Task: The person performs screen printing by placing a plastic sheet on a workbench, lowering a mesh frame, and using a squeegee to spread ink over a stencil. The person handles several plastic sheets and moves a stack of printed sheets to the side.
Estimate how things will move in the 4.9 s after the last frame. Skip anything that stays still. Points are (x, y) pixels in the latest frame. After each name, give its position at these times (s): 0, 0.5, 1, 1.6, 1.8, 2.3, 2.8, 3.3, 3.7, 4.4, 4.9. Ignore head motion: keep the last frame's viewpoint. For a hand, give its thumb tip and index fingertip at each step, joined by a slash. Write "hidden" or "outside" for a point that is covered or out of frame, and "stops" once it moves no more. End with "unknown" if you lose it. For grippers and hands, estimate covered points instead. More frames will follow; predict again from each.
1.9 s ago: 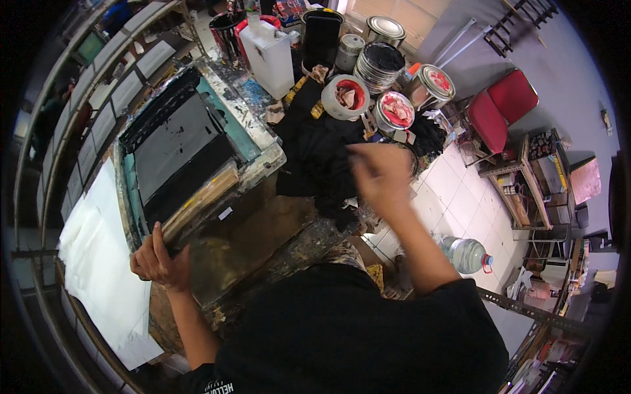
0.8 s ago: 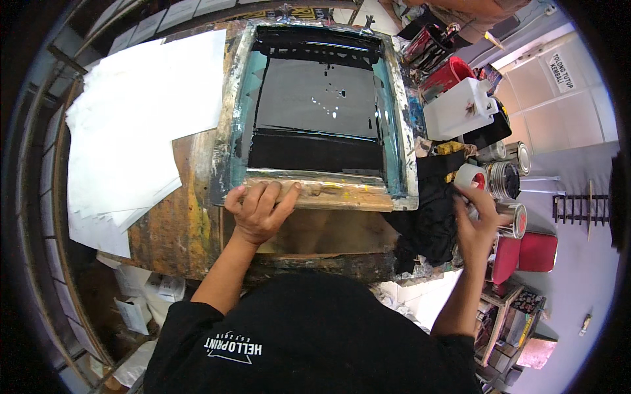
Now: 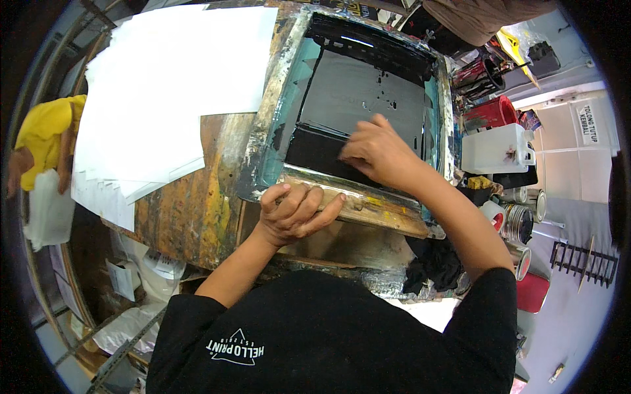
wooden screen printing frame: (355, 116) (372, 120) (381, 123) (375, 123) (375, 124) (375, 123) (376, 120) (377, 120) (376, 121) (362, 114) (360, 113)
wooden squeegee: (355, 207) (356, 205) (351, 192) (355, 197) (357, 197) (357, 195) (354, 195) (358, 201) stops
white plastic jug: (496, 149) (496, 149) (500, 147) (476, 230) (470, 243) (469, 244) (517, 153) (491, 142) (499, 152) stops
small ink-soaked wad: (349, 161) (414, 184) (418, 187) (418, 187) (418, 187) (418, 187) (418, 187) (418, 187) (418, 187) (408, 177) (351, 161)
left hand: (329, 204)/(340, 197) (321, 199)/(332, 192) (315, 201)/(323, 180) (315, 202)/(329, 185) (316, 201)/(330, 185) (316, 201)/(330, 185) (319, 203)/(329, 182) (326, 205)/(328, 187) (323, 199)/(331, 189) (326, 199)/(339, 193) (327, 200)/(340, 194)
right hand: (354, 165)/(348, 160) (411, 185)/(406, 182) (499, 149)/(529, 163) (487, 214)/(503, 185) (473, 231)/(491, 198) (469, 235)/(490, 202) (534, 153)/(553, 160) (496, 147)/(526, 157) (504, 155)/(542, 165) (410, 180)/(402, 172) (369, 166)/(366, 165)

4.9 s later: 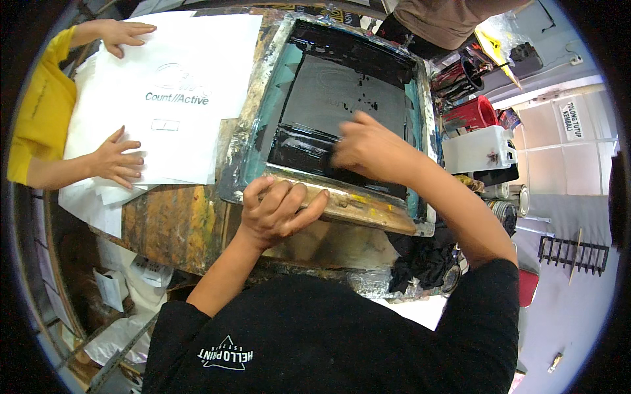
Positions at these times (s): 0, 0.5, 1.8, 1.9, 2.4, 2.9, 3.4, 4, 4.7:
wooden screen printing frame: (340, 116) (346, 116) (343, 111) (346, 115) (343, 114) (352, 118) (370, 134) (388, 135) (395, 131)
wooden squeegee: (343, 203) (344, 203) (342, 201) (343, 201) (341, 201) (344, 201) (349, 187) (360, 173) (383, 160)
small ink-soaked wad: (332, 163) (283, 141) (370, 173) (286, 149) (397, 185) (352, 169) (507, 226) hidden hidden
left hand: (309, 201)/(321, 195) (309, 201)/(320, 195) (310, 201)/(322, 195) (308, 200)/(321, 195) (311, 201)/(323, 196) (308, 197)/(320, 190) (298, 197)/(311, 171) (302, 183)/(326, 154) (311, 174)/(338, 135)
right hand: (350, 167)/(347, 167) (304, 148)/(301, 148) (380, 182)/(375, 179) (305, 160)/(303, 158) (402, 191)/(396, 187) (359, 174)/(355, 173) (503, 236)/(506, 224) (419, 266)/(453, 248) (449, 260)/(445, 231)

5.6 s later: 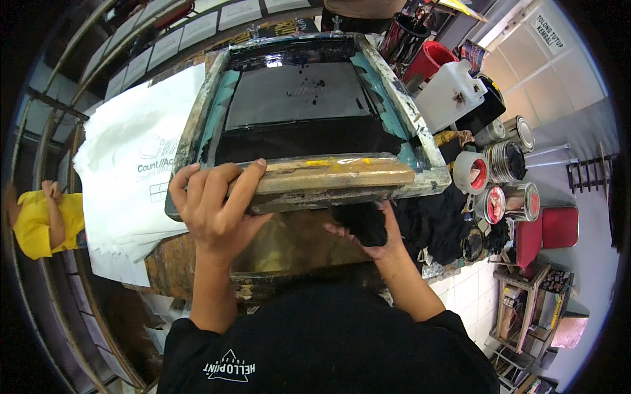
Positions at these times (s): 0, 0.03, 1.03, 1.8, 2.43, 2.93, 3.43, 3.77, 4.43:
wooden screen printing frame: (301, 113) (301, 113) (289, 107) (301, 109) (323, 108) (317, 110) (283, 107) (269, 113) (252, 115)
wooden squeegee: (323, 174) (324, 174) (309, 187) (317, 180) (314, 148) (325, 139) (318, 118) (305, 132) (303, 143)
black cloth rag: (363, 223) (359, 224) hidden (401, 208) (430, 206) (422, 207) (424, 202) (425, 198) (412, 208)
left hand: (278, 202)/(263, 164) (279, 204)/(263, 166) (273, 199)/(272, 186) (281, 205)/(258, 174) (263, 182)/(245, 144) (268, 177)/(248, 133) (269, 161)/(248, 107) (284, 169)/(265, 119) (284, 164)/(270, 137)

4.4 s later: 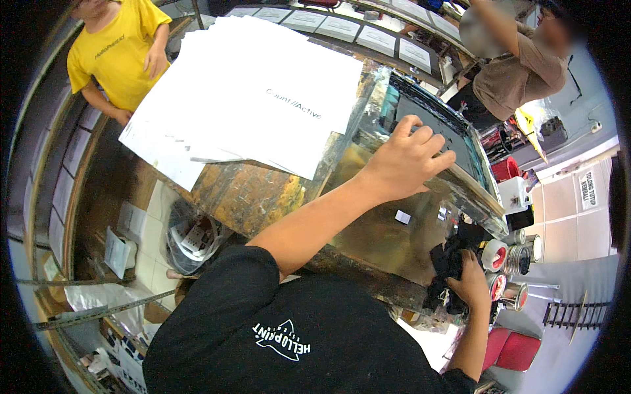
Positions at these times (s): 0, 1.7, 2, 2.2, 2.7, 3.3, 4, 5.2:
wooden screen printing frame: (442, 138) hidden (451, 102) (442, 100) (444, 103) (468, 101) (491, 117) (448, 146)
wooden squeegee: (458, 172) hidden (455, 96) (455, 95) (455, 90) (484, 86) (497, 99) (457, 145)
white sheet printed LIKE HYPE SNEAKERS: hidden (167, 390) (167, 390) (159, 384) (151, 379) (330, 204) (402, 144) (428, 189)
left hand: (432, 177)/(448, 157) (151, 357)/(144, 370) (149, 356)/(143, 360) (140, 338)/(126, 345) (151, 357)/(139, 355) (302, 231)/(328, 212) (379, 146)/(388, 134) (374, 147)/(355, 105)

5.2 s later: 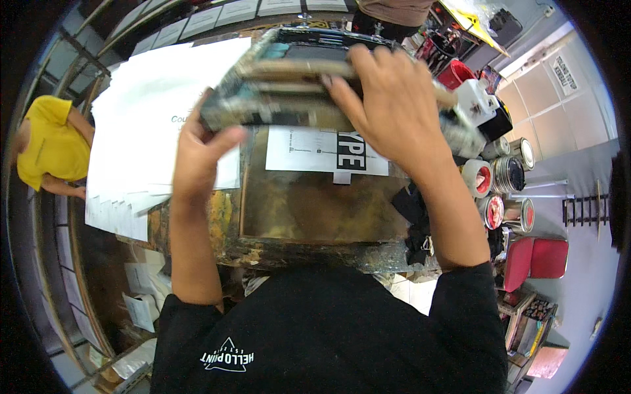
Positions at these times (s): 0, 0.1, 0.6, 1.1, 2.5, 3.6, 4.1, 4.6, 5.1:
wooden screen printing frame: (335, 84) (331, 96) (326, 110) (330, 113) (322, 103) (335, 102) (336, 51) (347, 50) (350, 53)
wooden squeegee: (340, 79) (338, 108) (339, 146) (336, 173) (344, 113) (343, 158) (339, 19) (351, 23) (359, 23)
white sheet printed LIKE HYPE SNEAKERS: (325, 150) (325, 150) (325, 150) (325, 150) (325, 150) (325, 150) (325, 150) (336, 115) (335, 132)
left hand: (246, 133)/(221, 97) (267, 166)/(239, 129) (279, 201)/(245, 162) (279, 205)/(246, 166) (278, 199)/(241, 160) (264, 172)/(229, 141) (259, 116)/(249, 108) (280, 174)/(284, 162) (276, 198)/(283, 187)
right hand: (330, 85)/(355, 66) (341, 123)/(346, 93) (355, 168)/(353, 143) (350, 180)/(344, 167) (357, 127)/(355, 109) (333, 173)/(354, 151) (348, 14)/(392, 29) (343, 10)/(388, 27) (342, 16)/(383, 27)

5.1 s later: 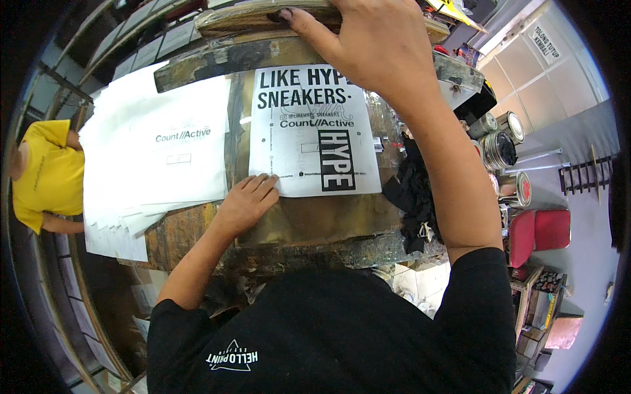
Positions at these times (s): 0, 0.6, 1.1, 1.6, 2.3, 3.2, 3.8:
wooden screen printing frame: (311, 49) (305, 104) (308, 112) (307, 111) (306, 108) (311, 55) (308, 58)
wooden squeegee: (315, 18) (316, 132) (319, 168) (315, 129) (318, 128) (310, 31) (312, 24)
white sheet printed LIKE HYPE SNEAKERS: (314, 130) (311, 194) hidden hidden hidden (310, 131) (313, 149)
left hand: (267, 204)/(272, 192) (262, 194)/(231, 156) (267, 211)/(234, 175) (264, 209)/(231, 171) (255, 196)/(221, 166) (275, 209)/(282, 199) (277, 232)/(280, 224)
right hand: (296, 14)/(341, 18) (337, 140)/(328, 117) (335, 169)/(326, 161) (332, 136)/(324, 120) (336, 131)/(328, 123) (293, 13)/(344, 26) (292, 18)/(337, 18)

